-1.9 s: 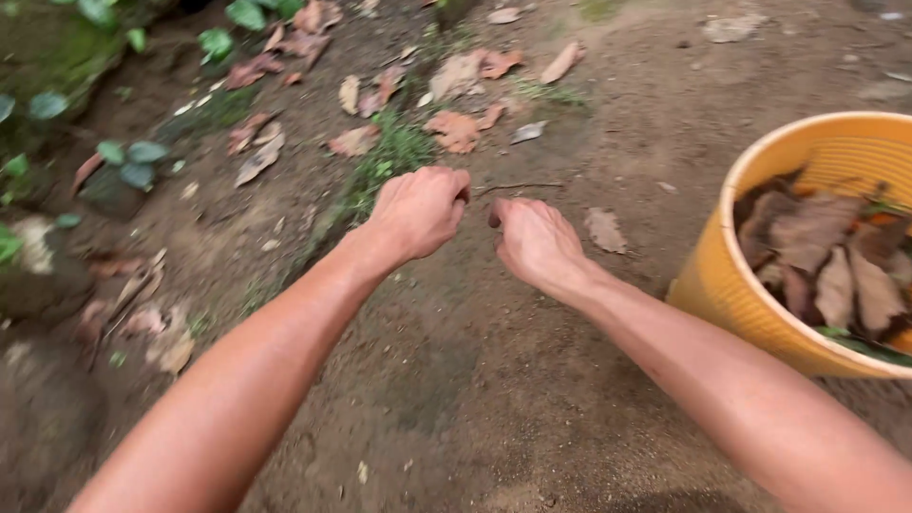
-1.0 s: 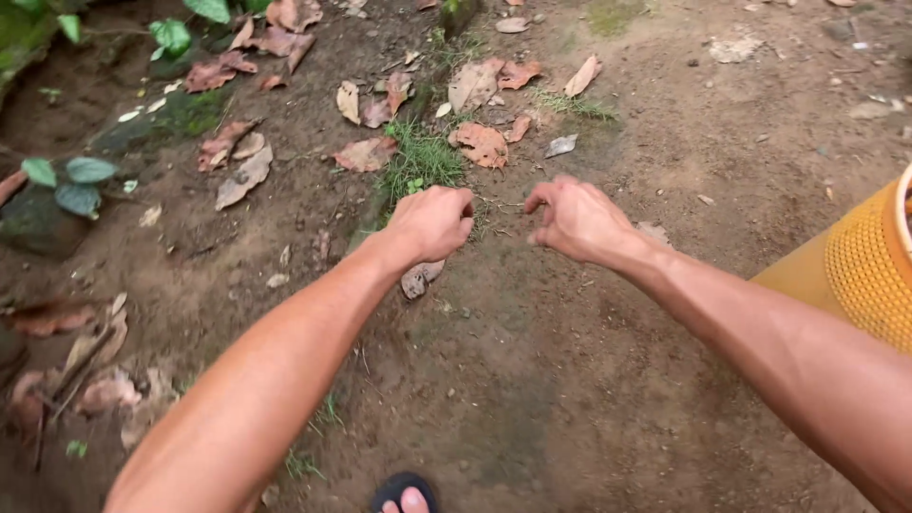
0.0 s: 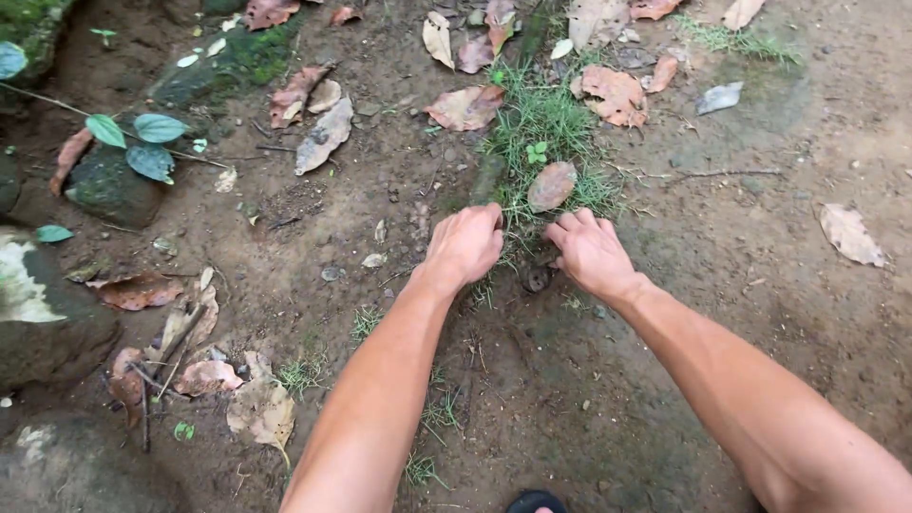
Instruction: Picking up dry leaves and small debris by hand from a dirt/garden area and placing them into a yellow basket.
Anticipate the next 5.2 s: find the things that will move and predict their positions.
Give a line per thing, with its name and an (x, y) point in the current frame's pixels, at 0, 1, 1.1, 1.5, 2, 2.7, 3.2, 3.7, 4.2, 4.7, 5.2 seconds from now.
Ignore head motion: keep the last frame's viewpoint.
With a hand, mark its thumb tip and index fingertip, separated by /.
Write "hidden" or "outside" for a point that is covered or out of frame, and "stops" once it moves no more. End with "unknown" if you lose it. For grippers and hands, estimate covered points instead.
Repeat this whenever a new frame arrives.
bunch of dry brown leaves: (496, 318) (442, 188) (445, 184) (493, 202) (578, 252) (588, 241) (591, 254) (600, 247) (589, 242) (584, 246) (578, 251)
oval brown leaf: (551, 185) (557, 211) (557, 213) (559, 223) (580, 248) (583, 240) (591, 257) (601, 252) hidden hidden hidden
pale beige leaf: (851, 235) (851, 235) (851, 235) (851, 235) (851, 235) (799, 288) (774, 288) (742, 266) hidden hidden hidden
left hand: (492, 232)/(488, 226) (463, 198)/(456, 193) (466, 197)/(460, 193) (508, 214)/(507, 220) (568, 255)/(565, 241) (570, 246)/(566, 233) (574, 265)/(569, 250) (587, 259)/(582, 246) (588, 252)/(575, 261) (584, 258)/(575, 273) (582, 271)/(576, 279)
right hand: (557, 270)/(547, 240) (571, 199)/(540, 169) (569, 200)/(552, 182) (572, 222)/(576, 218) (628, 256)/(623, 251) (814, 307)/(821, 297) (771, 307)/(783, 301) (740, 276)/(745, 270) (628, 289)/(628, 274) (733, 340)/(732, 328) (718, 328)/(722, 327)

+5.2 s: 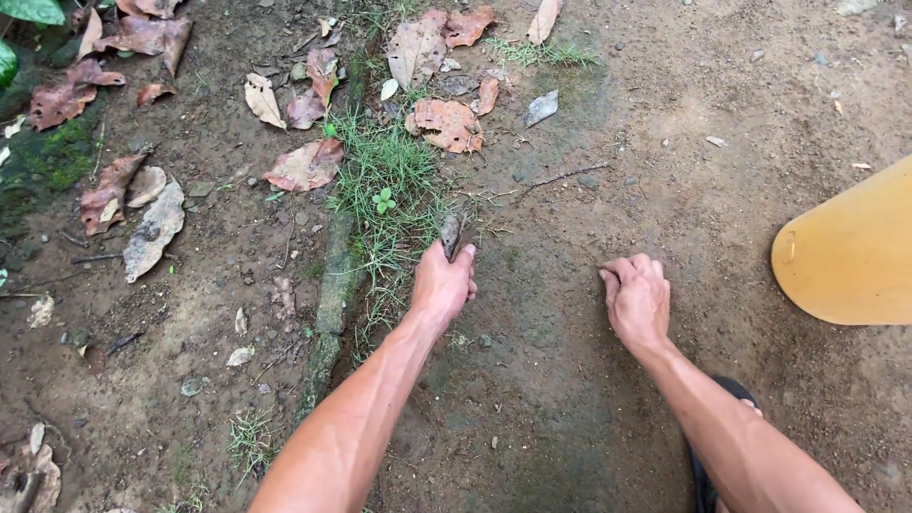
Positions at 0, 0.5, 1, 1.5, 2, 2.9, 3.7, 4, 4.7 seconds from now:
bunch of dry brown leaves: (450, 234) (457, 228) (400, 206) (420, 192) (333, 170) (247, 136) (391, 110) (419, 132) (436, 156)
thin twig: (564, 175) (564, 175) (562, 153) (525, 185) (218, 219) hidden hidden hidden hidden
broad orange-brown leaf: (447, 124) (447, 124) (447, 124) (447, 124) (447, 124) (447, 124) (470, 35) (482, 50) (466, 102)
small blue-grey leaf: (542, 107) (542, 107) (542, 107) (542, 107) (542, 107) (542, 107) (542, 107) (542, 107) outside
left hand: (472, 249)/(469, 257) (486, 241)/(484, 243) (424, 220)/(420, 218) (439, 209)/(436, 207) (361, 177)/(382, 176) (283, 164)/(284, 168) (423, 121)/(413, 131) (442, 124)/(440, 129) (451, 146)/(441, 135)
right hand: (602, 271)/(606, 269) (492, 258)/(491, 249) (564, 177)/(553, 166) (556, 209)/(551, 187) (380, 153)/(367, 147) (403, 115)/(391, 121) (466, 85)/(476, 70) (480, 86)/(479, 90) (572, 94)/(569, 62)

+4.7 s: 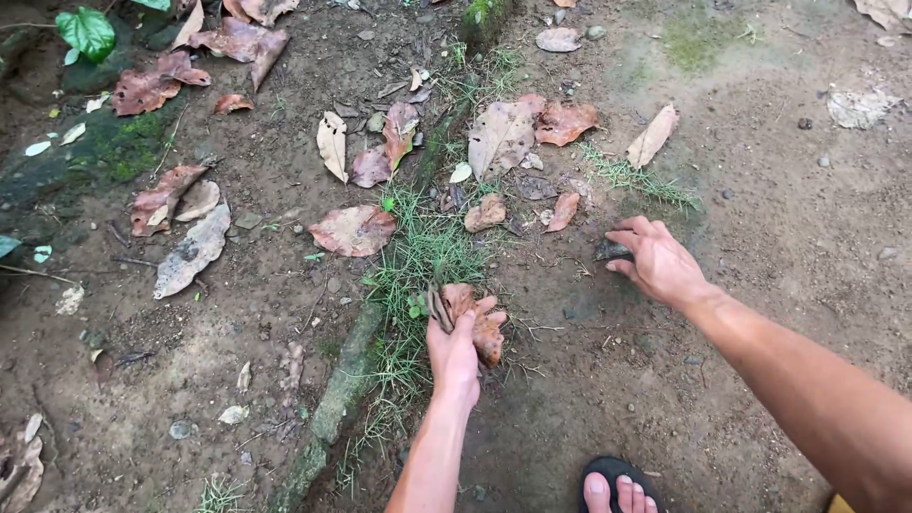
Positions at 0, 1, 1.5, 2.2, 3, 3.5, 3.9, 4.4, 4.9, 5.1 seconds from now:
bunch of dry brown leaves: (453, 313) (429, 334) (429, 331) (471, 316) (411, 326) (395, 280) (418, 275) (405, 295) (384, 330) (425, 324)
broad orange-brown leaf: (477, 321) (451, 349) (451, 348) hidden hidden hidden hidden hidden hidden hidden
small blue-grey leaf: (614, 251) (429, 326) (429, 322) hidden hidden hidden hidden hidden hidden hidden
small tan leaf: (484, 212) (484, 212) (484, 212) (484, 212) (481, 216) (412, 231) (408, 256) hidden hidden hidden
small dark grey leaf: (534, 187) (534, 187) (534, 187) (534, 187) (534, 187) (534, 187) (519, 207) (506, 225) (504, 307) (514, 296)
left hand: (469, 308)/(463, 290) (442, 325)/(441, 323) (442, 318)/(441, 322) (485, 303)/(489, 306) (429, 314)/(422, 302) (406, 260)/(411, 270) (448, 270)/(452, 286) (433, 287)/(432, 291) (412, 321)/(407, 318) (449, 322)/(446, 322)
right hand: (609, 268)/(610, 235) (500, 311)/(488, 292) (494, 349)/(482, 324) (522, 278)/(502, 256) (498, 237)/(496, 199) (447, 260)/(449, 247) (471, 271)/(463, 261) (508, 233)/(511, 226) (516, 317)/(514, 306) (515, 307)/(514, 295)

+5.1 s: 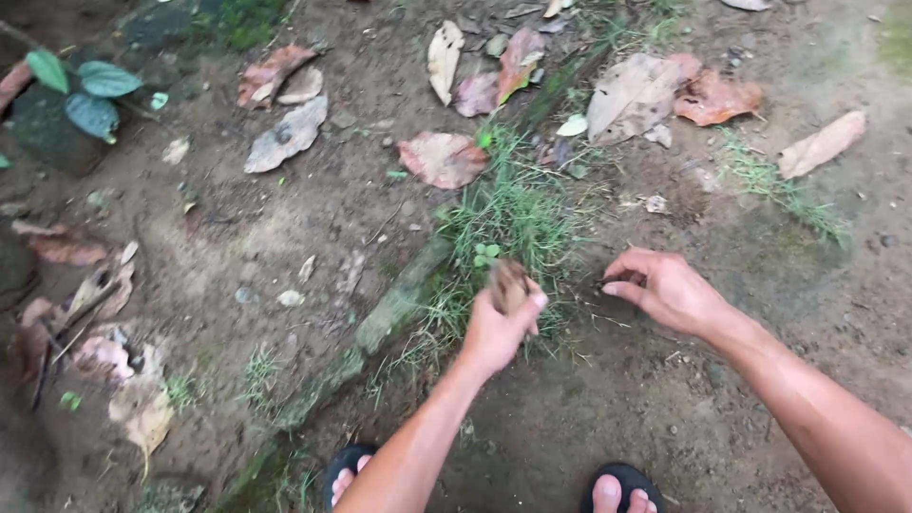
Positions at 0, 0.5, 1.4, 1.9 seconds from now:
bunch of dry brown leaves: (509, 286) (501, 322) (433, 219) (451, 238)
small dark grey leaf: (621, 281) (551, 311) hidden hidden
large grey-beige leaf with holes: (631, 97) (631, 97) (642, 148) (476, 343)
left hand: (535, 290)/(530, 289) (531, 314)/(532, 306) (461, 222)/(466, 216) (474, 256)/(476, 236)
right hand: (606, 291)/(607, 278) (558, 315)/(559, 309) (611, 187)/(610, 185) (497, 283)/(501, 267)

